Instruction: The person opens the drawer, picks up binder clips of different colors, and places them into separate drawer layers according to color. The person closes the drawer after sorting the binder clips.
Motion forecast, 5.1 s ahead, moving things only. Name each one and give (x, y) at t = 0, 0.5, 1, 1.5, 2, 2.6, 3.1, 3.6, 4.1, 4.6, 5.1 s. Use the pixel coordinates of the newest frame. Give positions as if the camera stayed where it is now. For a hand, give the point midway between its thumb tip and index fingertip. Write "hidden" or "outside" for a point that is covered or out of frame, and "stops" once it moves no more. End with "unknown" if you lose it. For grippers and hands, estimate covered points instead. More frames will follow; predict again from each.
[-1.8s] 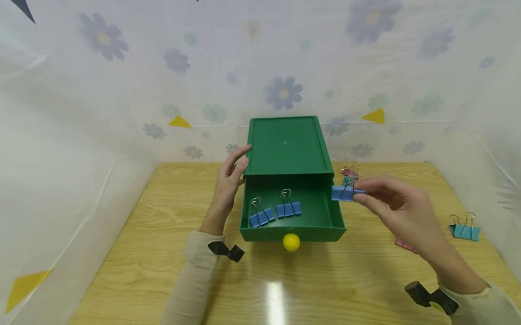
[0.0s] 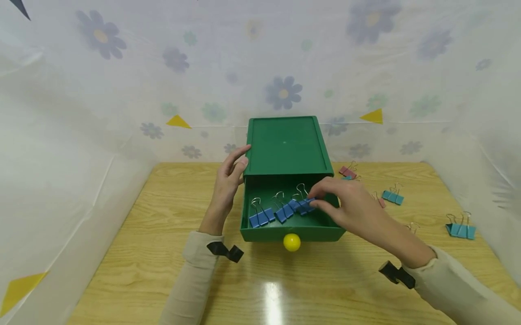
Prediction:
dark blue binder clip: (306, 206) (306, 197) (304, 197) (303, 197) (306, 198) (306, 198) (306, 198) (306, 195) (302, 178) hidden hidden
green drawer with yellow knob: (292, 212) (292, 212) (292, 212) (292, 212) (292, 212) (292, 212) (292, 212) (293, 209) (290, 194) (289, 185) (288, 184)
right hand: (313, 203) (315, 196) (312, 194) (311, 196) (319, 189) (327, 232) (302, 249) (293, 243) (290, 214) (290, 193) (289, 190)

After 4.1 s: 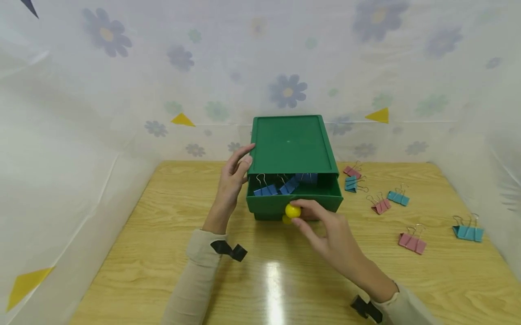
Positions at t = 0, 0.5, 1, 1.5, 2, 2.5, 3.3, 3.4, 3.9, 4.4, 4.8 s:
green drawer with yellow knob: (294, 193) (292, 184) stops
green drawer with yellow knob: hidden (290, 200) (290, 200) (290, 200) (290, 200) (290, 200) (291, 207) (291, 208) (292, 215) (293, 220) (293, 223)
right hand: (294, 213) (293, 193) (293, 189) (292, 189) (303, 201) (293, 207) (293, 219) (292, 222) (294, 237) (295, 246) (297, 253)

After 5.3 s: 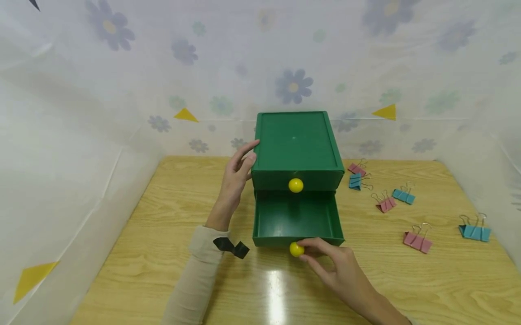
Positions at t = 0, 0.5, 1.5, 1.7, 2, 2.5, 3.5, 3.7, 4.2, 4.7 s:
right hand: (301, 253) (327, 246) (367, 183) (369, 181) (368, 178) (362, 177) (362, 179) (363, 179) (364, 181) (365, 189)

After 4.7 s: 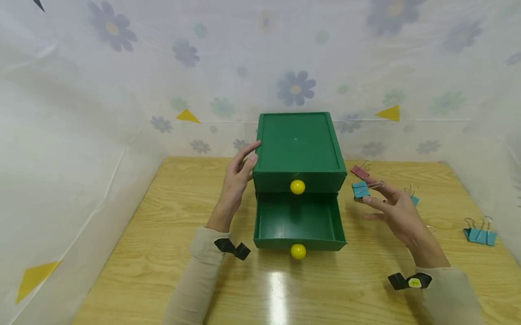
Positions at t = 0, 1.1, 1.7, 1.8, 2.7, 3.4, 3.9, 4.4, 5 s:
teal binder clip: (361, 190) (361, 196) (360, 195) (361, 196) (328, 210) (290, 223) (276, 226) stops
right hand: (368, 191) (370, 199) (371, 198) (372, 199) (340, 213) (299, 221) (284, 223) (282, 223) (286, 221)

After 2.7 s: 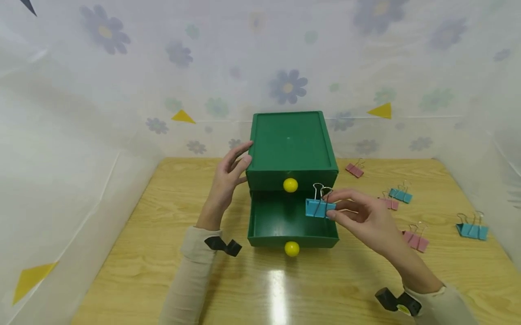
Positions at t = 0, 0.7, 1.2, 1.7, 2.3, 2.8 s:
teal binder clip: (319, 208) (283, 220) (270, 224) stops
right hand: (332, 210) (292, 219) (278, 221) (276, 221) (280, 219) (301, 206)

